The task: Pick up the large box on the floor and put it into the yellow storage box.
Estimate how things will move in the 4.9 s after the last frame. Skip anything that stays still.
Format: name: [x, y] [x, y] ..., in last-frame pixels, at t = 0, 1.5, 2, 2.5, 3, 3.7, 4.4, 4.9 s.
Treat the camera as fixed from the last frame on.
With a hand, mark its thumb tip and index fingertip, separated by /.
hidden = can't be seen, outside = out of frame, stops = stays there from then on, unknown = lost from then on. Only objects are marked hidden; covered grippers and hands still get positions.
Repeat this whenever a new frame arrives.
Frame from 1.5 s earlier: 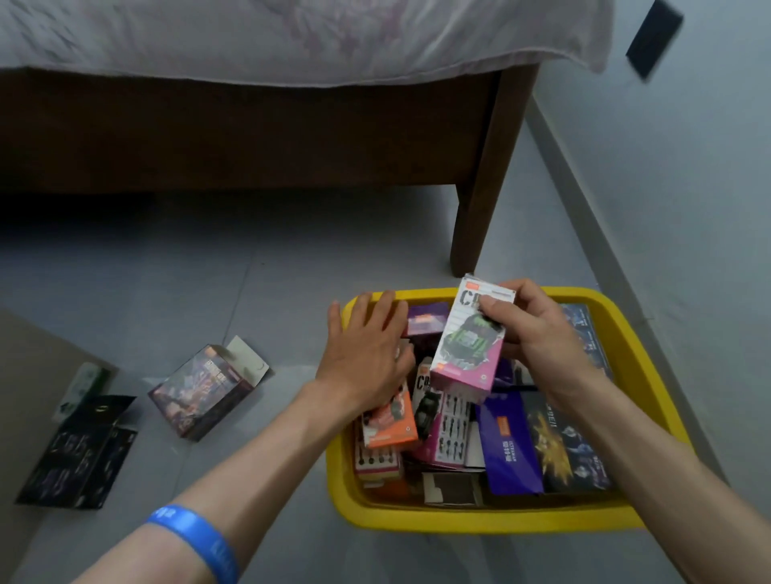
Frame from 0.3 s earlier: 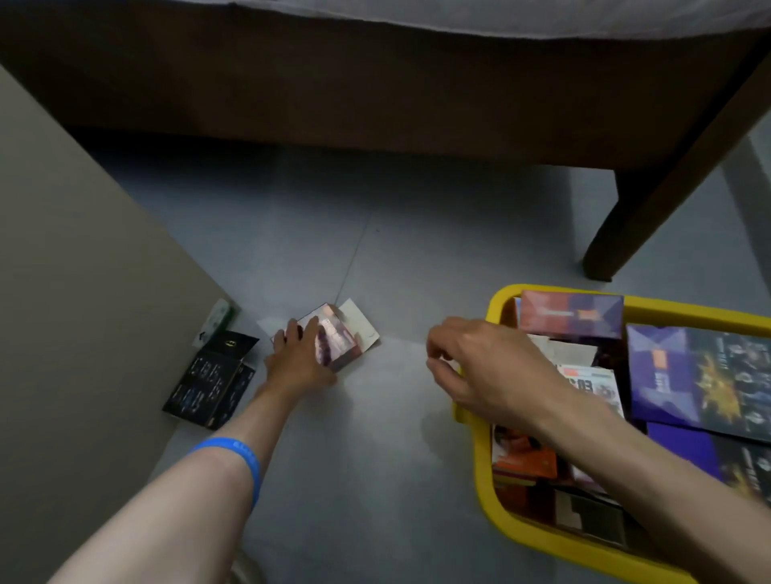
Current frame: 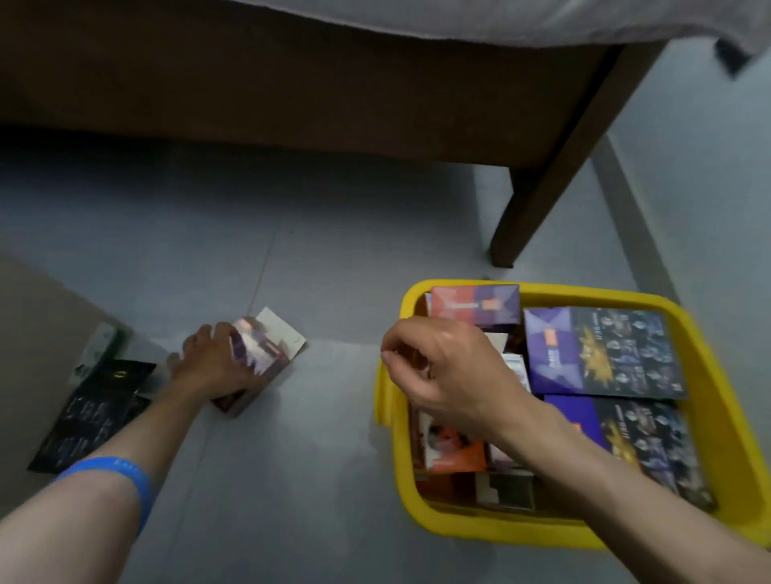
large purple robot toy box: [248, 359] [696, 480] [665, 451] [635, 424] stops
black box with yellow-green side: [90, 419] [90, 419] [102, 408] [233, 296] [618, 339] [575, 357] [558, 382] [579, 381]
left hand: [267, 381]/[233, 339] [645, 397]/[663, 373] [152, 444]/[116, 405] [243, 319]/[206, 257] [602, 379]/[629, 299] [633, 369]/[604, 321] [636, 392]/[608, 342] [638, 373]/[615, 345]
right hand: [386, 355]/[390, 360] [648, 384]/[645, 362] [271, 435]/[262, 407] [328, 304]/[325, 270] [640, 298]/[638, 312] [636, 333]/[625, 321] [613, 329]/[619, 350] [638, 318]/[642, 355]

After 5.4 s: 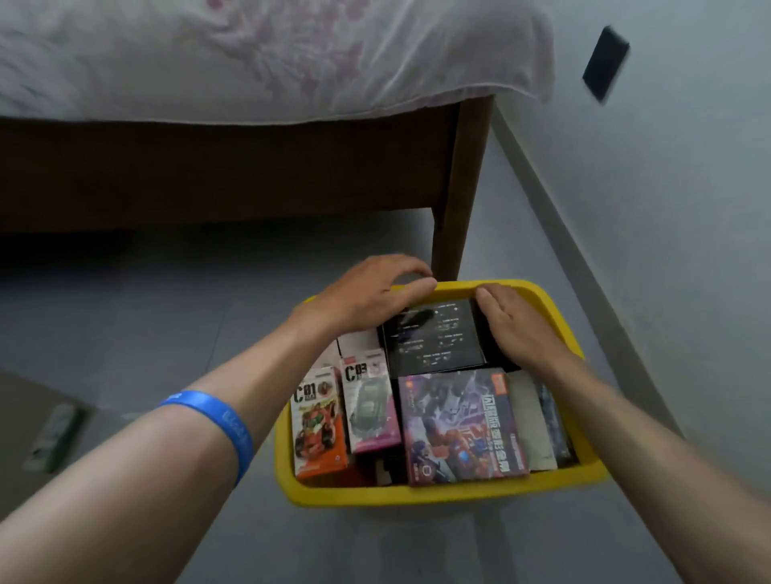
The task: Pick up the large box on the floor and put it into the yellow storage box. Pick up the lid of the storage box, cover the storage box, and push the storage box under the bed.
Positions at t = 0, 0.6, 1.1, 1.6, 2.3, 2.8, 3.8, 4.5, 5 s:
black box with yellow-green side: [436, 337] [413, 344] [404, 341] [404, 340] [394, 325] [306, 452] [299, 450] stops
left hand: [433, 282]/[432, 277] [357, 465]/[382, 325] [365, 415]/[381, 296] [362, 380]/[369, 293] [362, 412]/[371, 334] [351, 365]/[376, 339] [316, 243]/[315, 195] outside [213, 70]/[173, 37]
right hand: [478, 289]/[467, 303] [430, 367]/[433, 292] [417, 365]/[419, 284] [400, 365]/[412, 293] [432, 316]/[445, 268] [360, 471]/[344, 427] [344, 310]/[348, 285] outside outside

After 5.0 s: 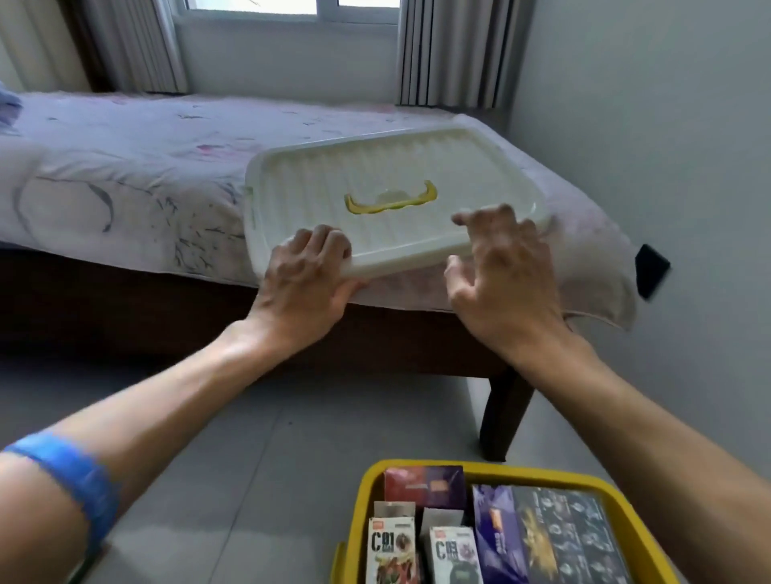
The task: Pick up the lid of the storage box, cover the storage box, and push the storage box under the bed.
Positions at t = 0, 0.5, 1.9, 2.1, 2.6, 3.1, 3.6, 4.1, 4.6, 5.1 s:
white lid with yellow handle: [395, 199] [523, 477] outside [490, 572] [488, 550] [469, 519] [495, 546] [481, 526] [472, 542] [478, 547]
left hand: [364, 284]/[341, 260] outside outside outside outside outside outside outside [369, 514]/[329, 507] [363, 504]/[354, 516]
right hand: [456, 260]/[459, 217] [550, 509]/[553, 475] [489, 580]/[483, 514] [456, 534]/[464, 488] outside/[421, 521] [431, 532]/[403, 493] [456, 575]/[427, 518] [389, 441]/[385, 443] [364, 449]/[373, 460] [359, 443]/[371, 455]

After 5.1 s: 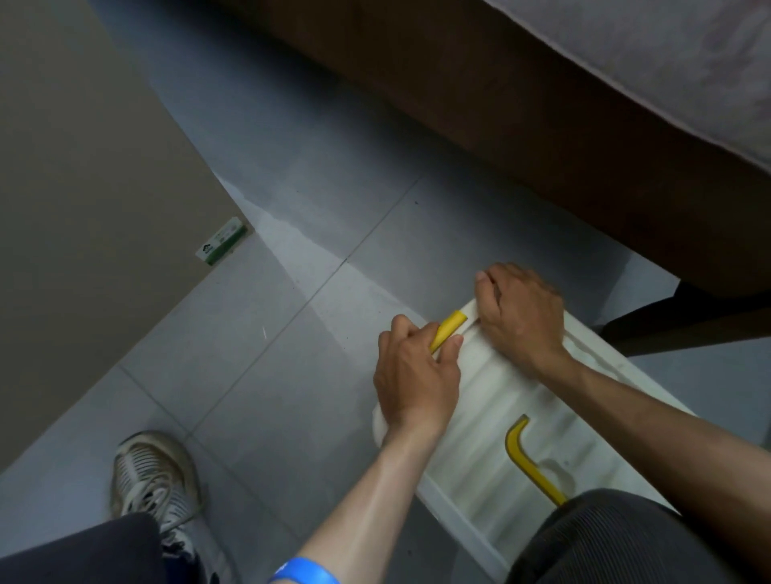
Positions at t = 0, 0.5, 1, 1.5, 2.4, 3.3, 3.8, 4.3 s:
white lid with yellow handle: [558, 452] [564, 458] [562, 467] [571, 477] [518, 360] [521, 306] [551, 229] [553, 215]
yellow storage box: [449, 329] [449, 329] [449, 329] [449, 329] [486, 394] [469, 382] [518, 271] [539, 249]
left hand: [459, 335]/[444, 336] [474, 345]/[443, 326] outside/[655, 505] outside/[657, 504] [440, 415]/[468, 344] [344, 384]/[397, 347] [426, 257]/[472, 197] [447, 243]/[496, 181]
right hand: [484, 275]/[487, 291] [606, 448]/[610, 393] [669, 543]/[670, 494] outside [665, 419]/[661, 440] [615, 448]/[625, 434] [639, 343]/[630, 336] [617, 325]/[667, 271]

